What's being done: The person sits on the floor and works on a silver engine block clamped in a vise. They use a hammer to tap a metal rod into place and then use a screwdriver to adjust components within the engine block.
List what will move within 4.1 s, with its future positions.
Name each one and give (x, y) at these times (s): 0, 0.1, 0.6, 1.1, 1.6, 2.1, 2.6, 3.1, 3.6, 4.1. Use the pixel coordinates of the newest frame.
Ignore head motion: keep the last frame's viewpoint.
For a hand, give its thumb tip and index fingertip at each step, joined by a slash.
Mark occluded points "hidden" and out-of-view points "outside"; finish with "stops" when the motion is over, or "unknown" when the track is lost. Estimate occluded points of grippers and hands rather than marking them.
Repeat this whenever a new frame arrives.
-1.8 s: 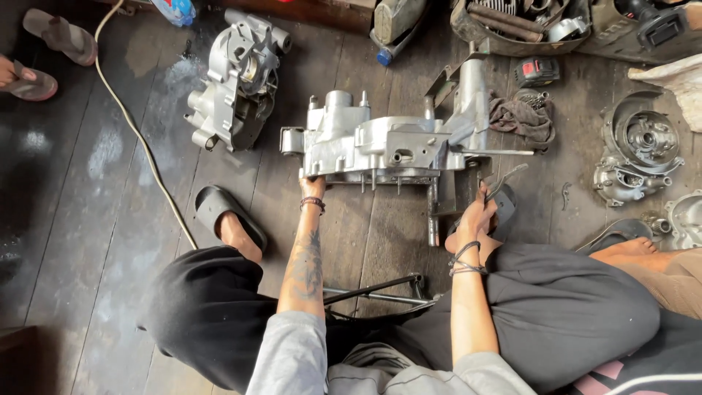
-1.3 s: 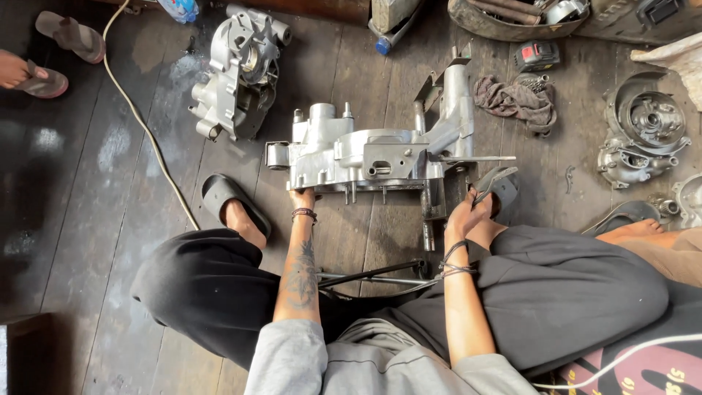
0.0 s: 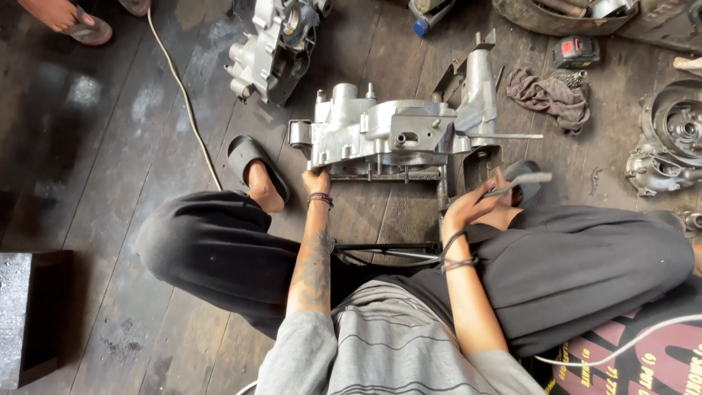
bent dark metal bar: (513, 184) (491, 191) (377, 187) (367, 181) (366, 179) (351, 184) (352, 181) (344, 182) (346, 189) (352, 195)
left hand: (328, 165)/(323, 166) (323, 168)/(318, 168) (332, 160)/(316, 151) (333, 172)/(316, 154) (334, 169)/(321, 155) (334, 170)/(318, 152) (300, 147)/(315, 147) (302, 145)/(315, 147) (337, 177)/(305, 149) (300, 147)/(313, 147)
right hand: (494, 178)/(499, 170) (470, 188)/(475, 183) (371, 191)/(379, 187) (367, 195)/(360, 179) (368, 189)/(363, 176) (357, 203)/(352, 189) (358, 191)/(354, 180) (351, 191)/(350, 179) (350, 198)/(345, 188) (355, 202)/(350, 189)

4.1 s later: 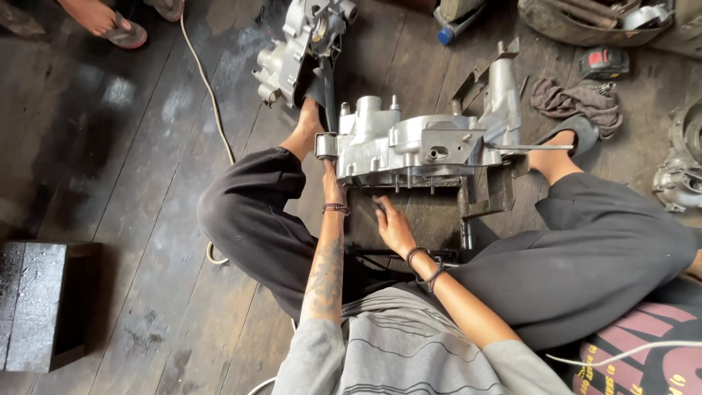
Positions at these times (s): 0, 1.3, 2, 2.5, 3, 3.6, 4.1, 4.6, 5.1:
bent dark metal bar: (376, 205) (405, 202) (414, 199) (420, 197) (404, 206) (401, 211) (391, 217) (410, 176) (429, 8)
left hand: (326, 156)/(338, 155) (330, 183)/(346, 181) (396, 178)/(392, 177) (386, 176)/(380, 173) (381, 182)/(376, 179) (383, 182)/(379, 182) (384, 187)/(378, 187) (407, 192)/(415, 140) (456, 36)/(439, 28)
right hand: (378, 212)/(374, 199) (412, 210)/(409, 201) (404, 211)/(406, 185) (419, 199)/(421, 193) (403, 210)/(402, 200) (402, 211)/(396, 204) (398, 226)/(392, 217) (573, 172)/(544, 134) (441, 50)/(437, 29)

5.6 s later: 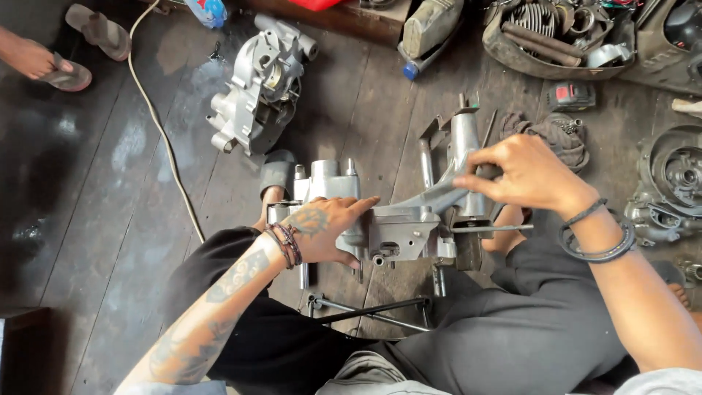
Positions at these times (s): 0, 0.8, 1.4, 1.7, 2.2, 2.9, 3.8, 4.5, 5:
bent dark metal bar: (485, 172) (477, 189) (488, 152) (462, 189) (455, 200) (452, 194) (486, 178) (507, 181) (472, 195)
left hand: (359, 270)/(376, 196) (344, 244)/(346, 201) (336, 214)/(343, 208) (337, 213)/(345, 206) (339, 218)/(346, 201) (336, 223)/(344, 209) (376, 219)/(375, 209) (374, 218)/(369, 216) (371, 223)/(368, 219)
right hand: (456, 185)/(467, 181) (451, 222)/(470, 205) (456, 171)/(482, 167) (436, 219)/(470, 196) (447, 212)/(467, 210) (437, 206)/(459, 208) (470, 189)/(491, 189) (463, 205)/(499, 194) (475, 200)/(481, 188)

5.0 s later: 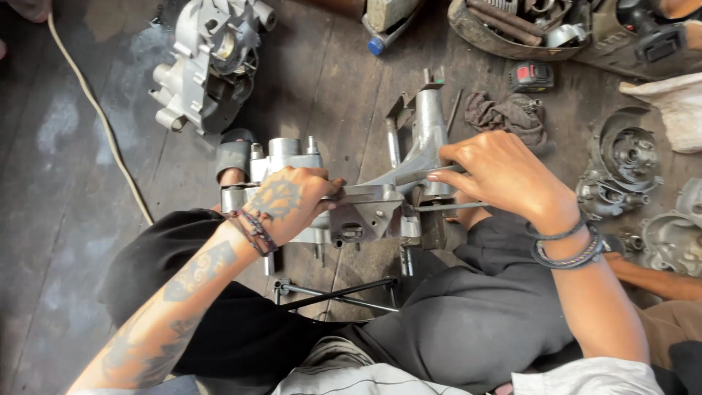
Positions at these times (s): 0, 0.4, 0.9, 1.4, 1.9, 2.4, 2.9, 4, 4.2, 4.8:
bent dark metal bar: (433, 173) (404, 175) (474, 146) (490, 93) (468, 139) (487, 135) (469, 106) (491, 106) (470, 114) (462, 151)
left hand: (331, 205)/(327, 201) (330, 208)/(326, 191) (322, 212)/(330, 188) (319, 213)/(335, 176) (354, 272)/(380, 194) (347, 218)/(374, 190) (347, 219)/(375, 190) (340, 221)/(364, 192) (332, 219)/(362, 190) (324, 219)/(356, 189)
right hand: (436, 178)/(442, 166) (420, 166)/(420, 176) (448, 160)/(463, 158) (445, 141)/(462, 132) (441, 146)/(460, 147) (446, 154)/(466, 148) (431, 145)/(445, 144) (449, 135)/(465, 131) (450, 136)/(463, 134) (464, 158)/(471, 164)

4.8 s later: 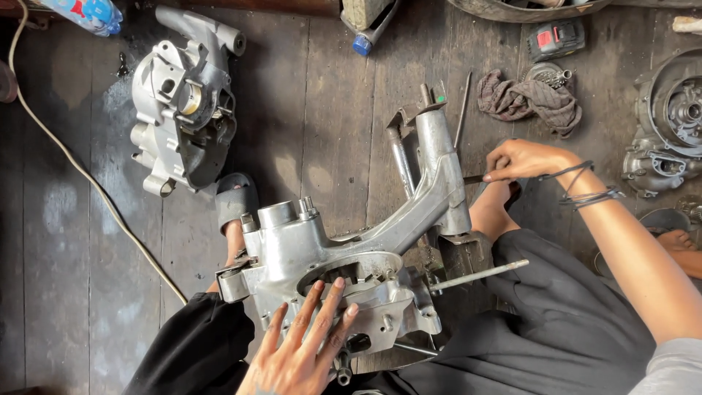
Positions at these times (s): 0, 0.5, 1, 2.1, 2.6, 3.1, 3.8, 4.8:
bent dark metal bar: (480, 178) (485, 161) (471, 189) (486, 201) stops
long screwdriver with red handle: (461, 118) (461, 118) (461, 118) (666, 95) hidden outside outside outside
left hand: (325, 342)/(356, 302) (340, 301)/(333, 284) (316, 304)/(312, 286) (350, 349)/(385, 274) (373, 394)/(382, 335) (374, 346)/(402, 344) (361, 345)/(380, 351) (363, 355)/(370, 371)
right hand: (484, 180)/(494, 184) (478, 172)/(471, 174) (463, 185)/(463, 177) outside unknown

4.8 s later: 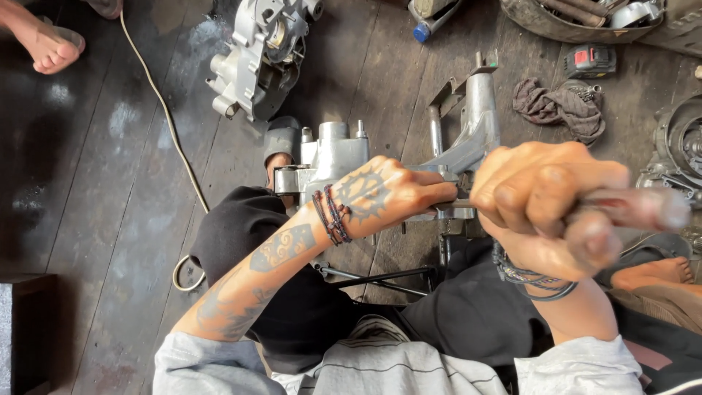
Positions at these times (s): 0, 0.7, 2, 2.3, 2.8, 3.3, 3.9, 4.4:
long screwdriver with red handle: (548, 205) (550, 211) (508, 190) (478, 181) (453, 178) (487, 152) (488, 141) (501, 162)
left hand: (423, 195)/(430, 199) (424, 197)/(433, 202) (433, 210)/(424, 203) (437, 207)/(424, 201) (426, 208)/(412, 204) (427, 205)/(420, 197) (432, 204)/(419, 189) (438, 209)/(425, 197)
right hand: (585, 226)/(549, 229) (560, 237)/(552, 235) (538, 208)/(523, 219) (568, 211)/(517, 188) (528, 202)/(472, 197) (585, 158)/(504, 166) (609, 144)/(534, 126) (624, 158)/(548, 175)

